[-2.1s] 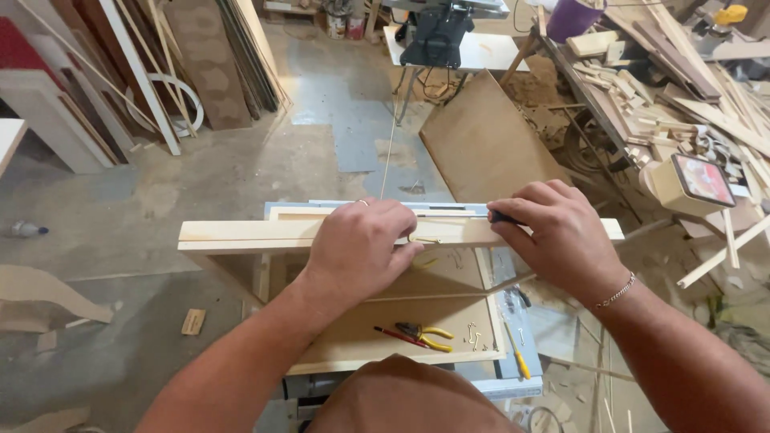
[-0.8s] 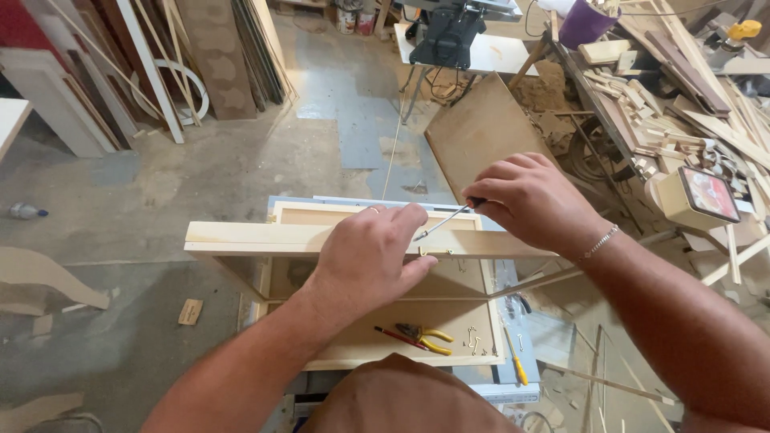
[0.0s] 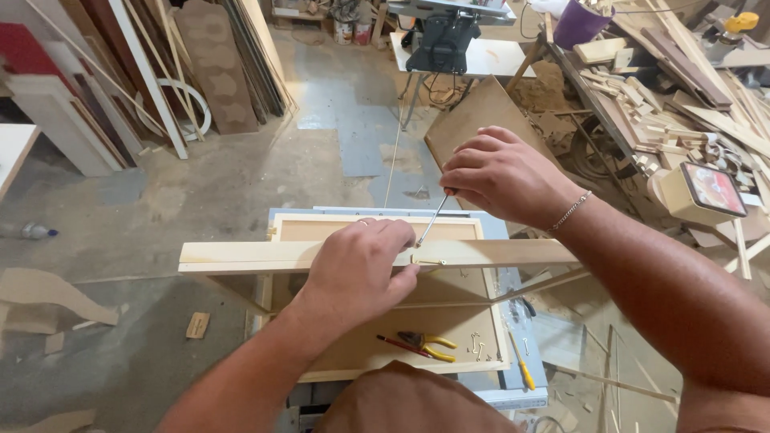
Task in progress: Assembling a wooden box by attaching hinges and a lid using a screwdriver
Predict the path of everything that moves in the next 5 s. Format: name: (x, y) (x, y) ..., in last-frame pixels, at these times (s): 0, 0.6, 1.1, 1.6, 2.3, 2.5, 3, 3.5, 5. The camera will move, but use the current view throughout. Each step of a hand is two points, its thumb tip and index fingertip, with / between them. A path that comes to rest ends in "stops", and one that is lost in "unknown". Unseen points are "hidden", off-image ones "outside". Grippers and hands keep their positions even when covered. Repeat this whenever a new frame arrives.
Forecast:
black and orange screwdriver: (446, 196) (472, 222) (486, 210) (489, 225) (489, 228) (478, 288) (467, 280) (429, 255) (433, 282)
left hand: (412, 262)/(407, 246) (413, 259)/(409, 247) (414, 258)/(410, 245) (413, 250)/(413, 237) (414, 247)/(417, 237) (412, 257)/(414, 229) (416, 262)/(410, 246) (412, 258)/(401, 243) (417, 257)/(399, 258)
right hand: (448, 193)/(446, 185) (475, 228)/(477, 215) (490, 219)/(492, 204) (498, 232)/(495, 218) (497, 234)/(495, 219) (474, 265)/(463, 256) (455, 255)/(459, 266) (434, 251)/(442, 246) (434, 268)/(441, 265)

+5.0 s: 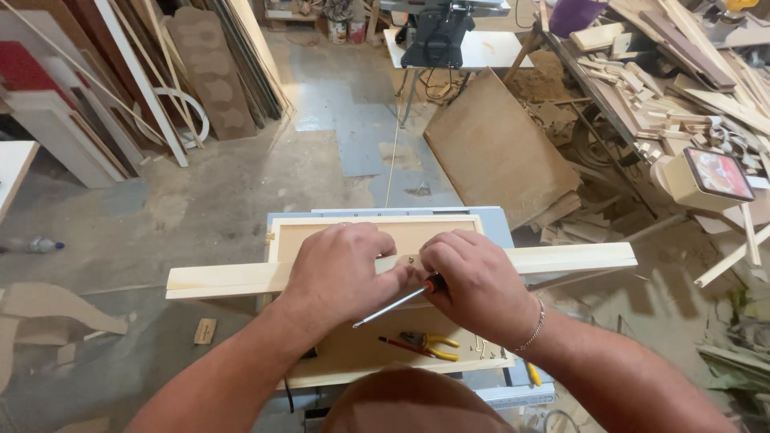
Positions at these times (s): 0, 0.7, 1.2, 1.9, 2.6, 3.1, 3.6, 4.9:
black and orange screwdriver: (423, 289) (441, 275) (471, 214) (467, 220) (468, 215) stops
left hand: (405, 265)/(388, 265) (399, 263)/(391, 255) (397, 256)/(401, 254) (397, 259)/(397, 253) (399, 245)/(395, 247) (410, 246)/(396, 246) (387, 246)/(383, 250) (402, 276)/(399, 244)
right hand: (424, 275)/(431, 272) (433, 268)/(435, 263) (469, 223)/(465, 216) (465, 224)/(464, 217) (459, 222)/(462, 208) (458, 219)/(465, 203) (457, 216)/(463, 201) (452, 218)/(456, 206)

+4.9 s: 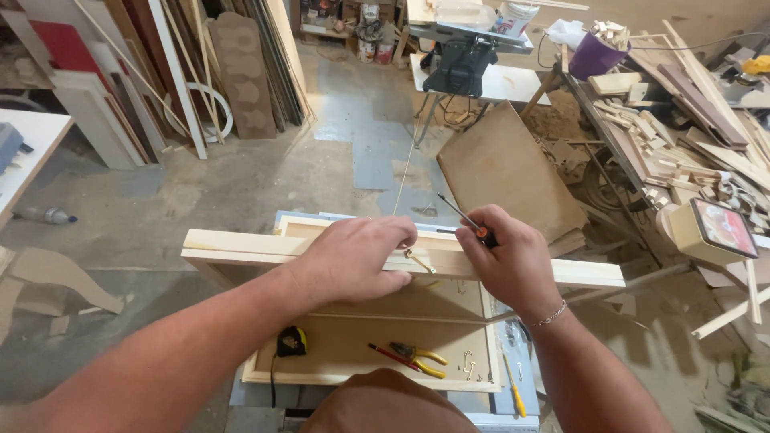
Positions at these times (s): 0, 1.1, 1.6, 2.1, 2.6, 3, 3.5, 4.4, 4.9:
wooden box with clear lid and brass hook: (397, 274) (402, 278) (405, 275) (408, 275) (409, 279) (412, 283) (422, 282) (418, 288) (415, 273)
black and orange screwdriver: (474, 226) (482, 247) (484, 293) (487, 287) (485, 300) (488, 299) (590, 322) (634, 323) (633, 319)
left hand: (406, 280)/(407, 249) (385, 274)/(382, 237) (365, 266)/(369, 252) (369, 267)/(372, 251) (376, 282)/(372, 262) (381, 290)/(374, 258) (382, 284)/(366, 253) (189, 261)/(182, 246) (217, 221)/(196, 204)
right hand: (461, 232)/(465, 220) (467, 238)/(462, 237) (488, 286)/(475, 261) (478, 288)/(476, 258) (483, 290)/(475, 265) (483, 296)/(477, 264) (572, 308)/(579, 284) (612, 302)/(619, 285) (611, 300)/(617, 281)

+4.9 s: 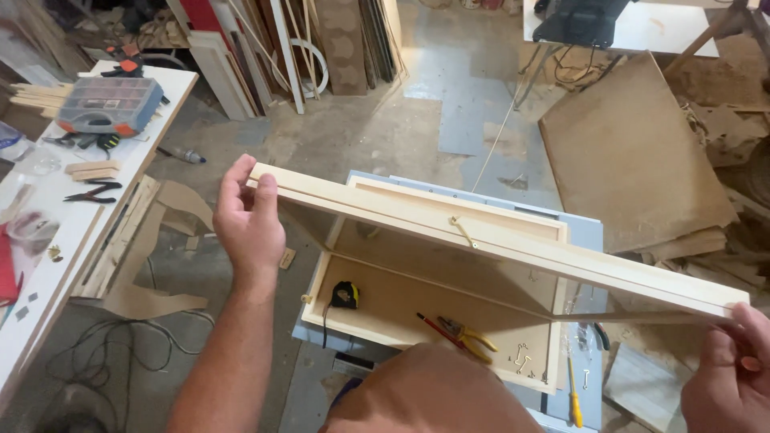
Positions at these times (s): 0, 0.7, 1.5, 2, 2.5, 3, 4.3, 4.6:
black and orange screwdriver: (748, 362) (722, 378) (724, 376) (718, 372) (722, 371) (625, 370) (505, 338) (505, 338)
left hand: (265, 177)/(250, 160) (413, 249)/(402, 219) (410, 243)/(401, 222) (409, 244)/(400, 217) (407, 237)/(400, 220) (412, 249)/(400, 218) (274, 226)/(272, 189) (261, 212)/(293, 197)
right hand: (720, 331)/(737, 309) (706, 338)/(723, 325) (710, 341)/(725, 324) (699, 340)/(726, 321) (705, 339)/(727, 321) (609, 373)/(612, 359) (724, 360)/(741, 324) (695, 332)/(717, 297)

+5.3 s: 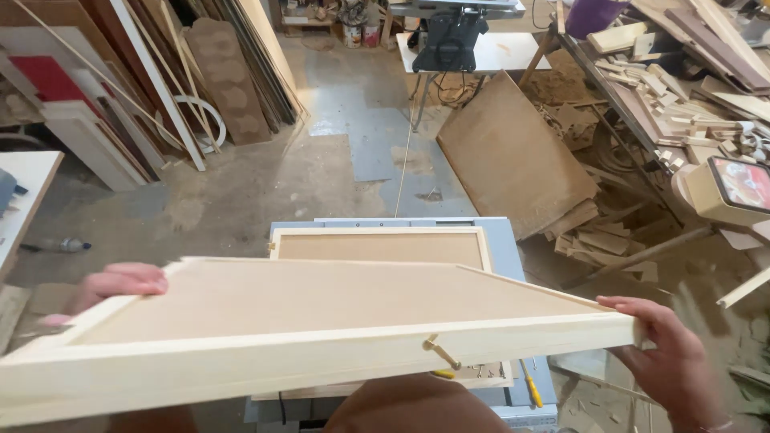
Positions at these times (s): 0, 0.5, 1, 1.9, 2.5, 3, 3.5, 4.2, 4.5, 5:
wooden box with clear lid and brass hook: (349, 322) (327, 248) (337, 227) (336, 253) (326, 260) (219, 368) (297, 384) (322, 379) (338, 355) (341, 301)
left hand: (37, 320)/(141, 294) (202, 77)/(237, 95) (337, 84)/(347, 103) (318, 177)/(307, 171) (196, 313)/(272, 249) (184, 395)/(252, 291) outside/(294, 333) outside/(306, 308) (370, 373)/(320, 272) (265, 281)/(275, 263)
right hand: (602, 342)/(619, 311) (427, 330)/(432, 316) (362, 361)/(368, 341) (345, 375)/(355, 365) (343, 376)/(363, 366) outside/(267, 353) (340, 269)/(372, 274) (351, 207)/(413, 247) (372, 181)/(426, 224) (392, 148)/(429, 178)

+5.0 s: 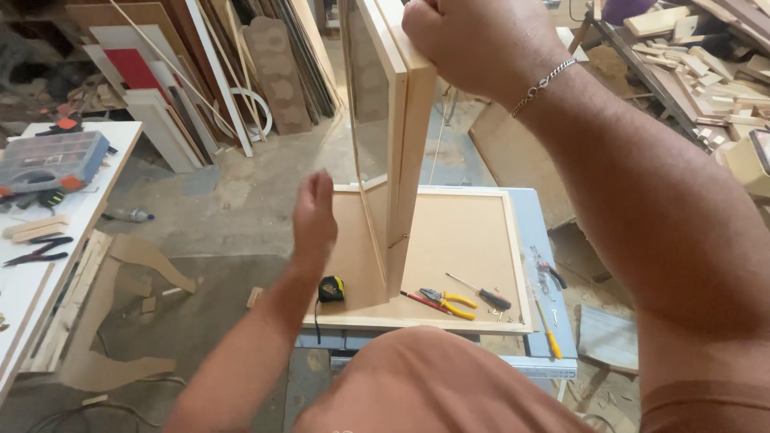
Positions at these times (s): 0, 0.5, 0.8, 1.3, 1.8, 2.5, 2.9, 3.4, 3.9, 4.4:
left hand: (324, 175)/(329, 175) (383, 281)/(390, 291) (378, 286)/(385, 287) (373, 286)/(379, 289) (372, 283)/(380, 292) (369, 268)/(383, 292) (371, 267)/(385, 292) (369, 269)/(382, 293) (377, 264)/(369, 245) (395, 256)/(383, 242)
right hand: (435, 18)/(463, 30) (422, 16)/(453, 41) (428, 23)/(453, 50) (432, 20)/(460, 51) (434, 20)/(462, 52) (424, 30)/(457, 55) (433, 28)/(463, 54) (424, 28)/(455, 59) (429, 36)/(461, 55) (421, 43)/(452, 65)

